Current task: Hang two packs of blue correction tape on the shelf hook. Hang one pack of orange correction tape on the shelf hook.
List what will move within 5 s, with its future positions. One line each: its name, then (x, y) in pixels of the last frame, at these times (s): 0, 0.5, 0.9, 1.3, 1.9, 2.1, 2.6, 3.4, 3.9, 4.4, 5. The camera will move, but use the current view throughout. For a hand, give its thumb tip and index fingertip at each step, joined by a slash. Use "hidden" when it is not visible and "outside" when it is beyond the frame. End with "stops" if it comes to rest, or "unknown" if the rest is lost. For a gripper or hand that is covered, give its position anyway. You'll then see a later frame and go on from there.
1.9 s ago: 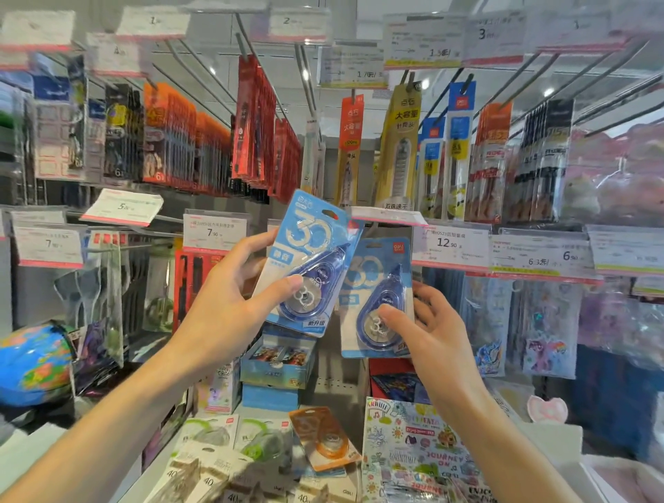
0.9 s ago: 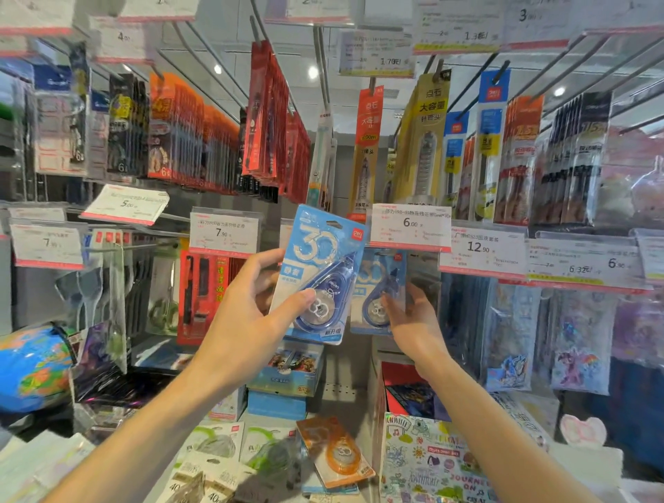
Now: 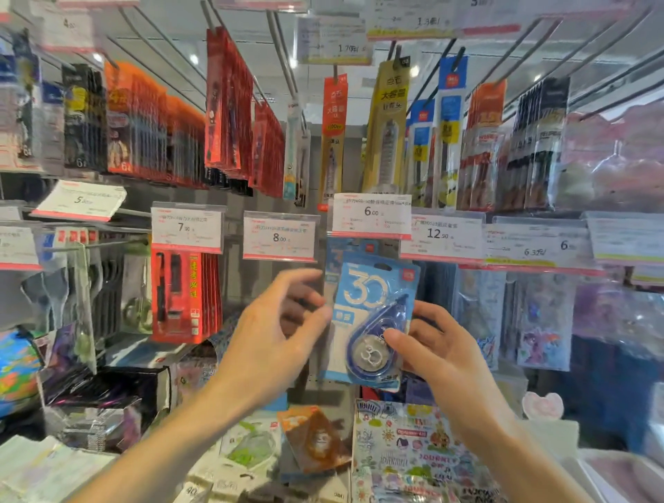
blue correction tape pack: (370, 319) (371, 310) (361, 290) (359, 294) (350, 281) (352, 279) stops
orange correction tape pack: (313, 440) (313, 440) (313, 440) (313, 440) (313, 440) (313, 440) (313, 440) (313, 440) (313, 440) (315, 432) (301, 411)
left hand: (328, 308)/(326, 276) (328, 218)/(335, 198) (328, 224)/(334, 207) (324, 264)/(322, 247) (329, 293)/(323, 258) (332, 289)/(326, 257) (318, 309)/(321, 295) (212, 409)/(216, 392) (238, 394)/(241, 385) (292, 413)/(294, 401) (282, 393)/(287, 369)
right hand: (391, 336)/(395, 308) (390, 324)/(398, 290) (381, 305)/(387, 271) (375, 300)/(392, 270) (363, 286)/(375, 254) (361, 283)/(372, 253) (405, 311)/(403, 303) (358, 413)/(345, 406) (292, 427)/(291, 423) (311, 440)/(331, 420) (298, 420)/(317, 395)

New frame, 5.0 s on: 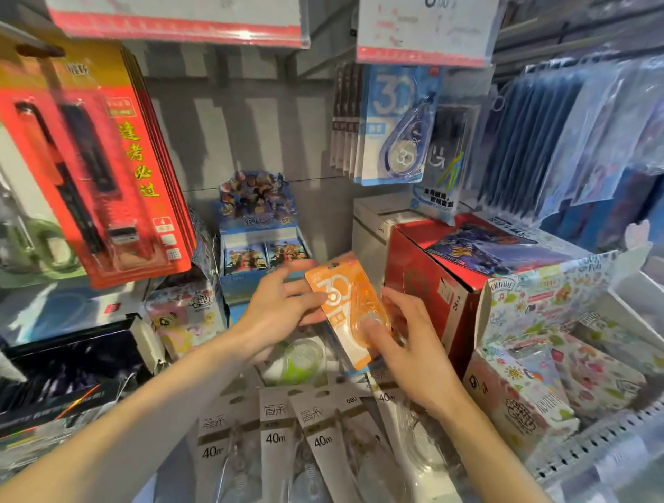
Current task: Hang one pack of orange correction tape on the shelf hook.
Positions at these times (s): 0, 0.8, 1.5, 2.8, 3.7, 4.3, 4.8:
blue correction tape pack: (350, 358) (350, 358) (347, 335) (632, 241) outside outside hidden
orange correction tape pack: (350, 309) (298, 304) (291, 325) (416, 239) (629, 33) outside outside
left hand: (325, 297)/(320, 269) (292, 321)/(280, 292) (289, 336)/(276, 312) (412, 276)/(392, 196) (646, 74)/outside outside (632, 20)/outside
right hand: (365, 321)/(375, 288) (361, 299)/(346, 293) (346, 337)/(359, 320) (566, 261)/(579, 216) (611, 202)/(662, 149) (615, 153)/(617, 97) (596, 132)/(595, 80)

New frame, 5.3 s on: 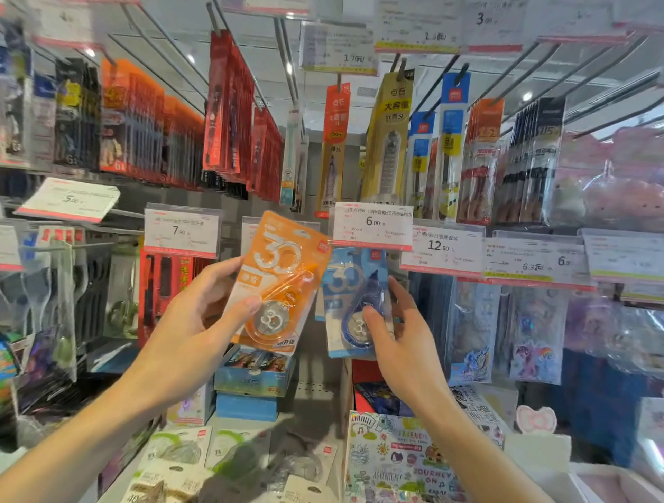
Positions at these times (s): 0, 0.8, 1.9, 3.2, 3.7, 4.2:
blue correction tape pack: (357, 302) (343, 285) stops
orange correction tape pack: (279, 283) (296, 306) (380, 332) (354, 302) (347, 292) (348, 289)
left hand: (255, 302)/(256, 265) (272, 324)/(269, 289) (335, 224)/(334, 213) (327, 317)/(322, 284) (324, 300)/(319, 263) (321, 304)/(324, 281)
right hand: (370, 305)/(388, 274) (381, 314)/(382, 309) (399, 343)/(402, 310) (368, 309)/(384, 276) (359, 289)/(372, 268) (372, 304)/(375, 293)

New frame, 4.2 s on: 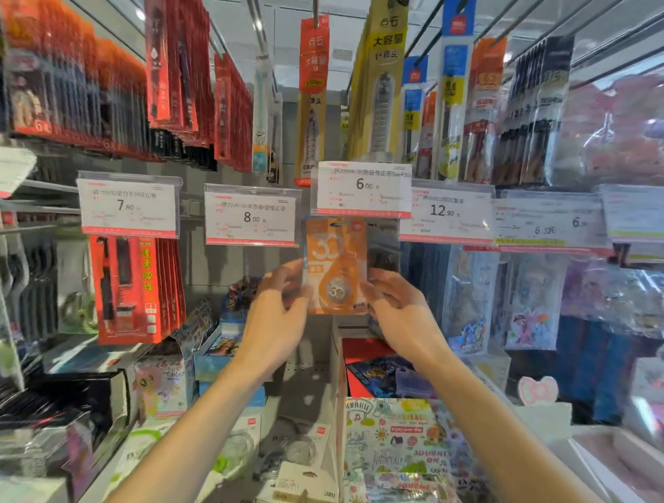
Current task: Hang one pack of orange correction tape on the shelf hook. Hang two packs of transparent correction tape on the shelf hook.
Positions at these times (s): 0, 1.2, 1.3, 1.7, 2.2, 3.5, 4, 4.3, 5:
transparent correction tape pack: hidden outside outside outside outside (143, 453) (138, 429) (120, 409) (218, 383)
transparent correction tape pack: hidden outside outside outside outside (107, 448) (104, 431) (91, 390) (160, 353)
left hand: (308, 283)/(309, 258) (136, 442)/(144, 425) (99, 437)/(106, 422) (105, 483)/(109, 470) outside/(174, 473) (119, 429)/(139, 414) (109, 451)/(125, 392) (87, 414)/(107, 359) (176, 357)/(168, 294)
right hand: (364, 281)/(366, 268) (326, 425)/(319, 419) (286, 411)/(275, 410) (224, 488)/(212, 490) outside (154, 460)/(177, 439) (163, 440)/(181, 422) (171, 420)/(203, 400) (306, 368)/(325, 345)

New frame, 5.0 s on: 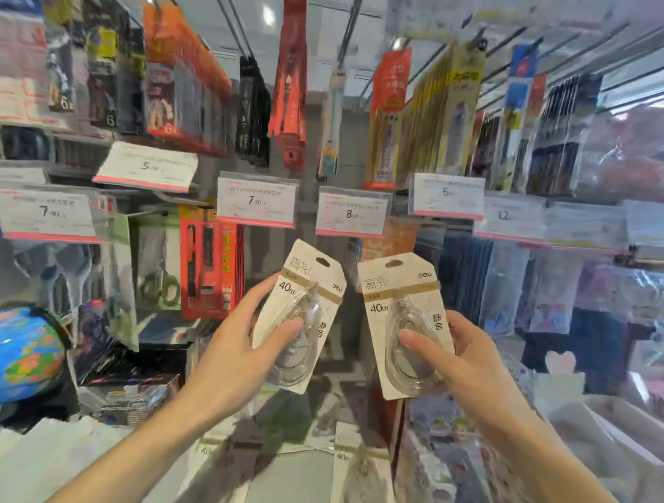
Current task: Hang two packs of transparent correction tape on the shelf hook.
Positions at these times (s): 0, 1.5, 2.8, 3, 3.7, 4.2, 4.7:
transparent correction tape pack: (406, 326) (419, 275) (373, 273) (413, 256) stops
transparent correction tape pack: (299, 316) (305, 248) (300, 279) (313, 294) (366, 314) (381, 313) (356, 274)
8.00 price tag: (353, 214) (366, 183) (356, 214) (356, 214) (356, 214) (360, 211) (362, 194)
left hand: (298, 322)/(290, 273) (294, 256)/(280, 200) (296, 286)/(278, 257) (305, 298)/(294, 271) (328, 283)/(324, 264) (330, 229)/(328, 209) (332, 194)/(327, 190)
right hand: (407, 331)/(410, 316) (355, 269)/(364, 264) (356, 282)/(357, 264) (370, 292)/(368, 291) (381, 305)/(382, 287) (395, 305)/(395, 281) (368, 271)/(372, 253)

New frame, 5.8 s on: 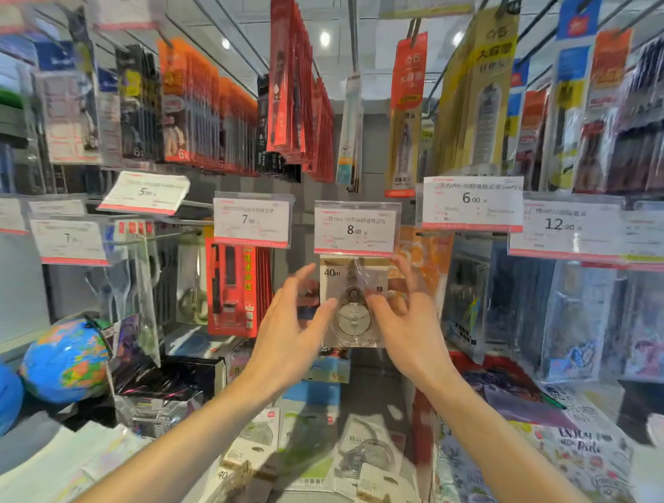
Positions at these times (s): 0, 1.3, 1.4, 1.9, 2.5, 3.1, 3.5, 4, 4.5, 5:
transparent correction tape pack: (355, 299) (356, 276) stops
transparent correction tape pack: (223, 494) (223, 494) (223, 494) (223, 494) (223, 494) (158, 490) (166, 455) (187, 447) (229, 473) (209, 449)
transparent correction tape pack: (386, 487) (386, 487) (386, 487) (386, 487) (386, 487) (386, 487) (386, 487) (386, 487) outside (306, 476)
left hand: (334, 298)/(319, 262) (317, 290)/(316, 276) (310, 300)/(311, 287) (235, 413)/(240, 399) (202, 456)/(209, 440) (222, 491)/(243, 457) (220, 465)/(237, 404) (252, 466)/(266, 426) (283, 486)/(291, 450) (271, 454)/(275, 426)
right hand: (373, 290)/(386, 255) (395, 300)/(394, 285) (400, 308)/(398, 300) (389, 403)/(381, 399) (277, 492)/(276, 489) (246, 499)/(255, 478) (272, 466)/(286, 439) (315, 444)/(317, 427) outside (287, 498)/(333, 439)

